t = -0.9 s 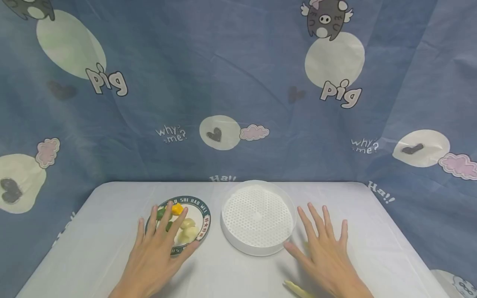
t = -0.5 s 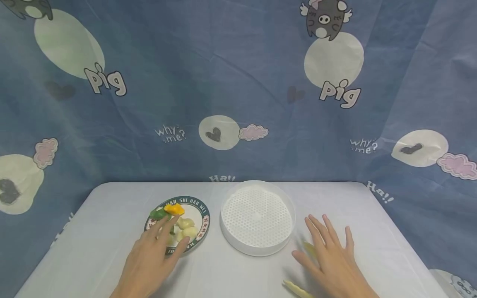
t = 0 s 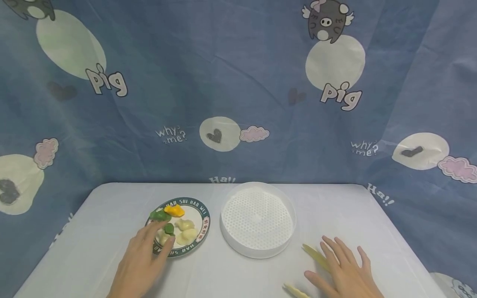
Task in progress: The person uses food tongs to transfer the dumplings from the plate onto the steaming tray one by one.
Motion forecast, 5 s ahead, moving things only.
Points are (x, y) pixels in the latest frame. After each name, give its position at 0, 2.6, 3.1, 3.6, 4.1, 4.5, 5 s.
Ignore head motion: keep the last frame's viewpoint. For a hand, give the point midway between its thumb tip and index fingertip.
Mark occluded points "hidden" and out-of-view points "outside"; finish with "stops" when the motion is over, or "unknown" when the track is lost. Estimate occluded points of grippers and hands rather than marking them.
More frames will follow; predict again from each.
metal food tongs with pale yellow tips: (319, 267) (327, 278) (327, 270) (322, 262) (307, 256) (296, 253) (279, 254)
left hand: (164, 227) (139, 236) stops
right hand: (303, 255) (326, 285) (323, 278) (319, 269) (304, 264) (293, 262) (277, 258)

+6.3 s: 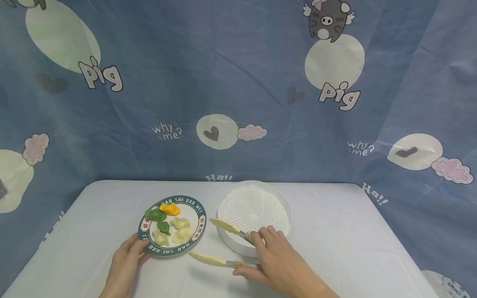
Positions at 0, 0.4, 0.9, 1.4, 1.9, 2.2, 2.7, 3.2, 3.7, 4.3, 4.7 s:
metal food tongs with pale yellow tips: (235, 249) (226, 248) (215, 247) (212, 244) (206, 243) (206, 243) (206, 241) (207, 239) (225, 227) (245, 221) (248, 222)
white dumpling: (183, 236) (183, 236) (183, 236) (183, 236) (183, 236) (183, 236) (183, 235) (184, 230) (203, 215) (224, 207) (227, 209)
right hand: (236, 255) (227, 253) (218, 252) (214, 250) (209, 248) (209, 247) (210, 246) (212, 245) (229, 234) (246, 227) (250, 229)

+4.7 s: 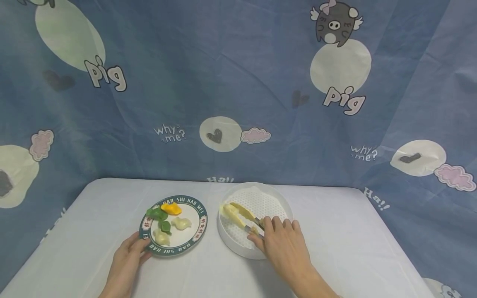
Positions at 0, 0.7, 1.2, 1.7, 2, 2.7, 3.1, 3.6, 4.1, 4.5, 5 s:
metal food tongs with pale yellow tips: (250, 224) (250, 227) (247, 225) (234, 227) (225, 229) (210, 233) (203, 233) stops
right hand: (252, 231) (252, 233) (248, 230) (234, 230) (227, 236) (211, 239) (205, 239) stops

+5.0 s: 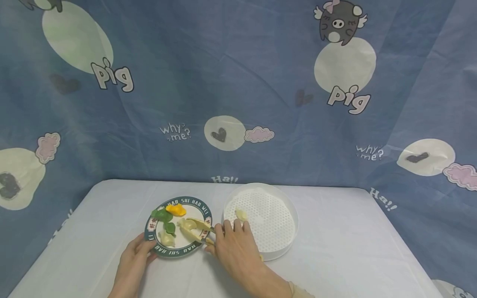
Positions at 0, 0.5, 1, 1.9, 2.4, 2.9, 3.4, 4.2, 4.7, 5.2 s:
metal food tongs with pale yellow tips: (207, 235) (208, 235) (214, 230) (232, 222) (245, 219) (258, 214) (261, 215) (261, 215) (261, 215) (253, 216)
white dumpling: (187, 224) (188, 224) (195, 218) (215, 207) (226, 204) (242, 200) (246, 201) (244, 205) stops
right hand: (207, 239) (209, 239) (216, 236) (233, 228) (244, 224) (257, 221) (262, 222) (260, 224) (260, 224) (254, 224)

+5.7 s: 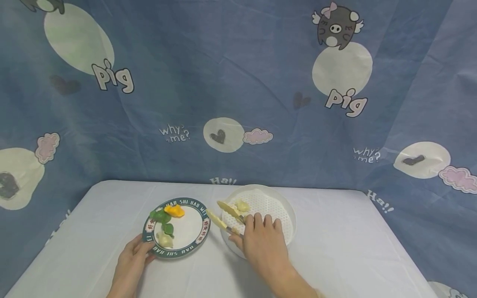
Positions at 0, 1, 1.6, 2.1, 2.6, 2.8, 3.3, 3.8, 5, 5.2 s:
metal food tongs with pale yellow tips: (234, 223) (201, 249) (192, 251) (187, 248) (187, 248) (187, 248) (191, 246) (205, 239) (247, 222) (253, 219)
white dumpling: (165, 240) (165, 240) (165, 240) (164, 238) (164, 238) (164, 237) (167, 234) (181, 227) (226, 208) (233, 205)
right hand: (234, 231) (203, 253) (193, 254) (188, 250) (189, 251) (189, 251) (193, 247) (207, 244) (245, 226) (251, 224)

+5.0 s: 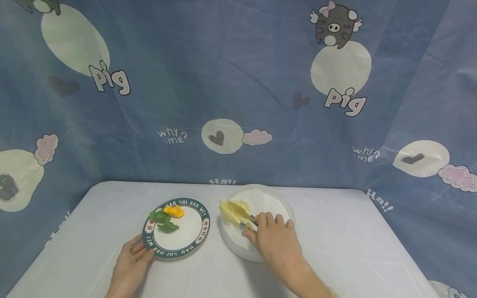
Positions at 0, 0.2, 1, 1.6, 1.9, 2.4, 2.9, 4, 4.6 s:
metal food tongs with pale yellow tips: (247, 222) (252, 219) (271, 216) (271, 216) (271, 216) (265, 216) (251, 218) (211, 233) (195, 237)
white dumpling: (226, 208) (232, 205) (254, 202) stops
right hand: (245, 227) (250, 224) (269, 223) (270, 224) (270, 223) (265, 223) (251, 225) (211, 237) (194, 234)

